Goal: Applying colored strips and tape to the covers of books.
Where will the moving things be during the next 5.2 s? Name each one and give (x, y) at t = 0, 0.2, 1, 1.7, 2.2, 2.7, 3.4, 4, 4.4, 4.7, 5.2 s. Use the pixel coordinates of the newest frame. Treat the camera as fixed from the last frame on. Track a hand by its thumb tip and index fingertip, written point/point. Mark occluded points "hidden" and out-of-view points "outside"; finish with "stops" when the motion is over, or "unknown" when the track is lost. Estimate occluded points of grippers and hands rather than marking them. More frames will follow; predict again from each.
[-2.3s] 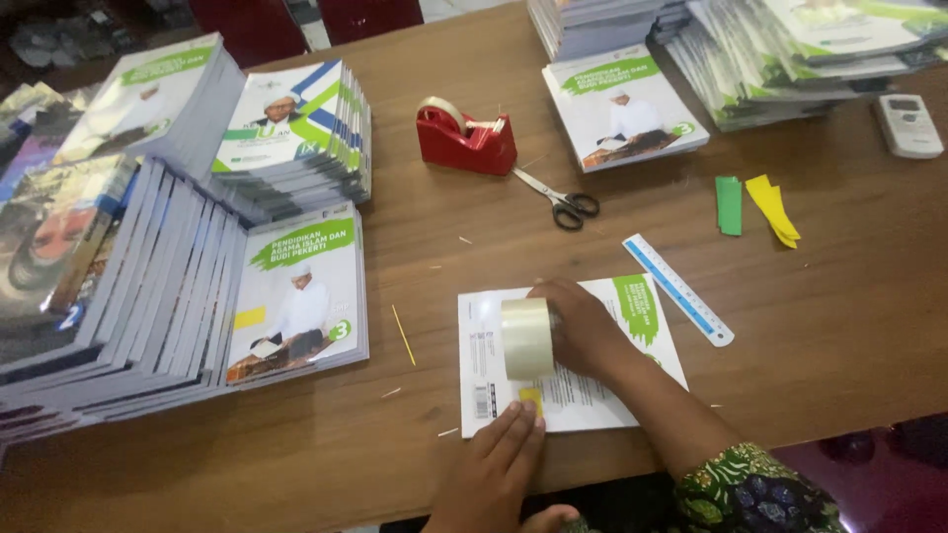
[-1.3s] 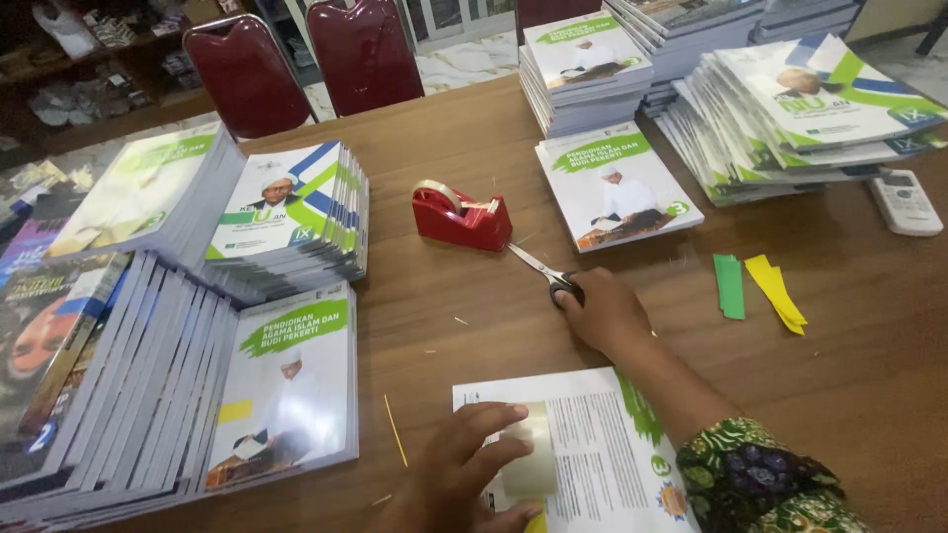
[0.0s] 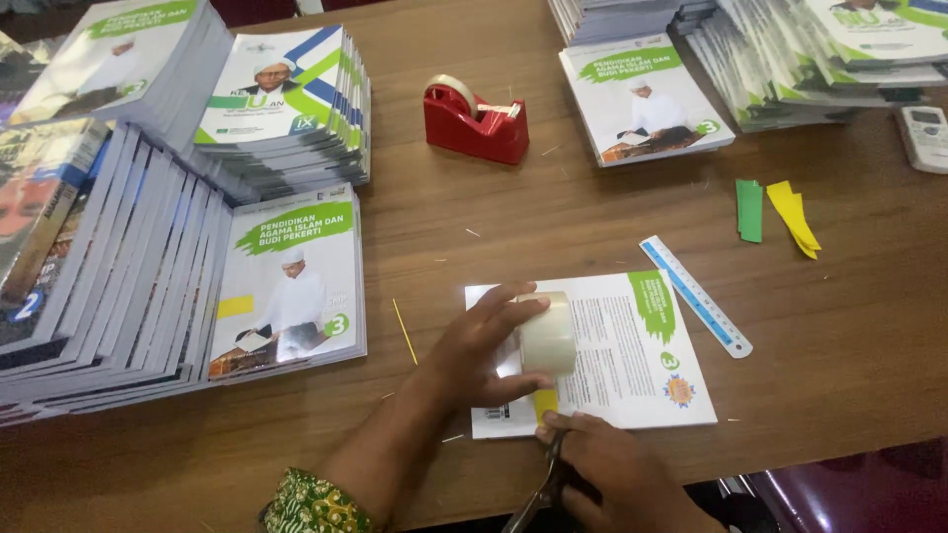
clear tape roll: (547, 333) (551, 330) (545, 320) (543, 321) (544, 323) (545, 327) (546, 331) (546, 332) (545, 330) (533, 317) (494, 268)
black-handled scissors: (545, 489) (548, 488) (549, 472) (672, 409) (622, 375) (605, 372) (605, 377) (609, 381) (615, 380) (611, 372) (652, 328)
left hand: (547, 386)/(542, 307) (548, 385)/(543, 307) (548, 373)/(536, 303) (534, 360)/(530, 292) (532, 356)/(528, 285) (532, 351)/(528, 283) (530, 351)/(526, 284) (530, 354)/(527, 285) (528, 350)/(524, 283) (516, 324)/(513, 268) (480, 274)/(469, 233)
right hand: (560, 494)/(539, 436) (568, 488)/(543, 437) (572, 477)/(543, 424) (720, 470)/(713, 414) (668, 425)/(678, 374) (652, 424)/(657, 366) (655, 420)/(662, 363) (651, 417)/(663, 370) (652, 414)/(674, 366) (642, 415)/(668, 365) (676, 378)/(660, 312)

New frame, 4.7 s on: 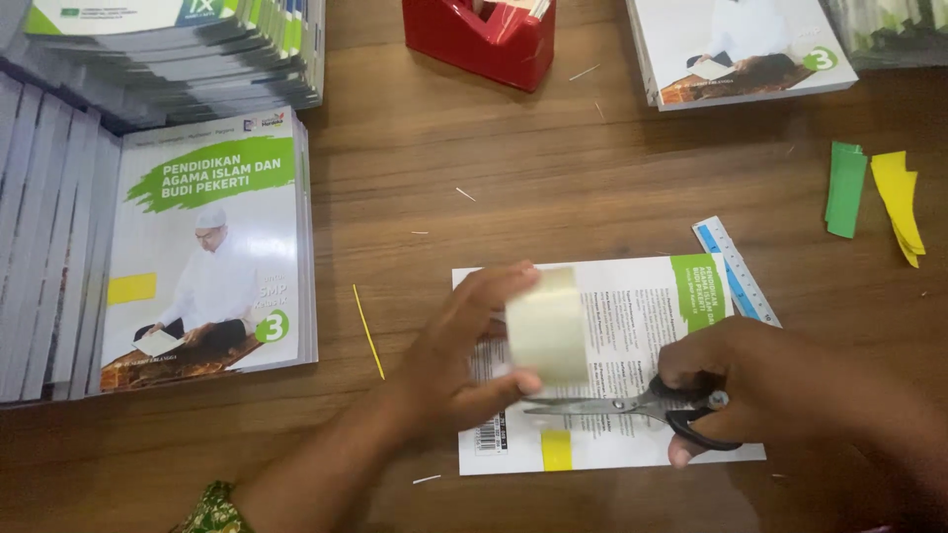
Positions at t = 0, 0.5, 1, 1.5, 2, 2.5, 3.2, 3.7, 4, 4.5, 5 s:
clear tape roll: (547, 327) (498, 251) (570, 184) (662, 158) (660, 168) stops
black-handled scissors: (640, 406) (699, 351) (712, 133) (748, 119) (705, 146) (699, 164) stops
white and green textbook: (601, 364) (601, 364) (601, 364) (601, 364) (601, 364) (601, 364) (601, 364) (601, 364) (624, 365) (631, 372) (643, 411)
left hand: (534, 382)/(531, 280) (482, 291)/(467, 210) (619, 231)/(533, 107) (698, 211)/(662, 45) (614, 281)/(605, 201) outside outside/(557, 519) outside/(571, 499) outside/(557, 447) (560, 477)/(544, 413) (536, 366)/(531, 360)
right hand: (672, 461)/(716, 406) (721, 418)/(712, 328) (697, 181)/(717, 158) (745, 153)/(763, 133) (737, 179)/(757, 150) outside/(604, 498) outside/(576, 463) (555, 525)/(597, 416) (593, 508)/(631, 428) (599, 409)/(624, 420) (571, 463)/(607, 387)

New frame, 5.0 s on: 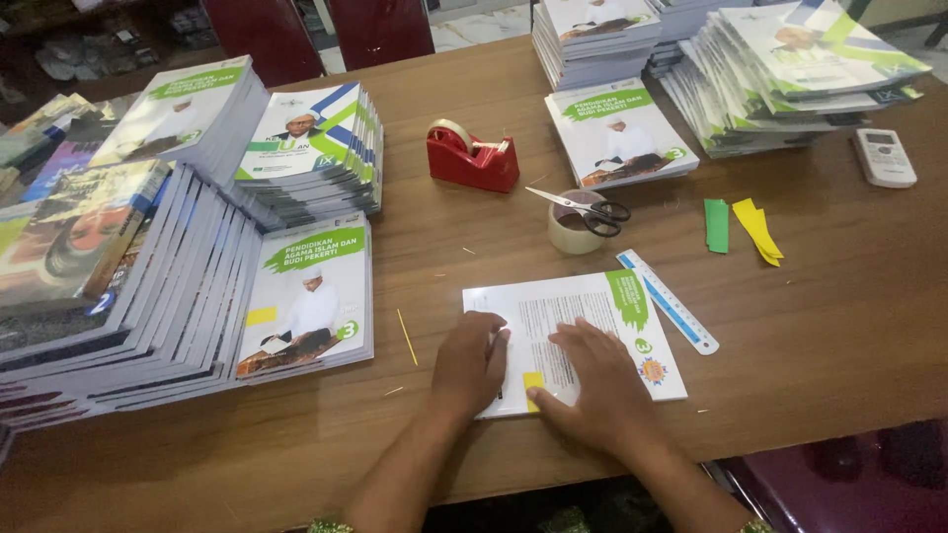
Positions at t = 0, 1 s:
right hand: (534, 394)/(550, 339) (545, 364)/(558, 335)

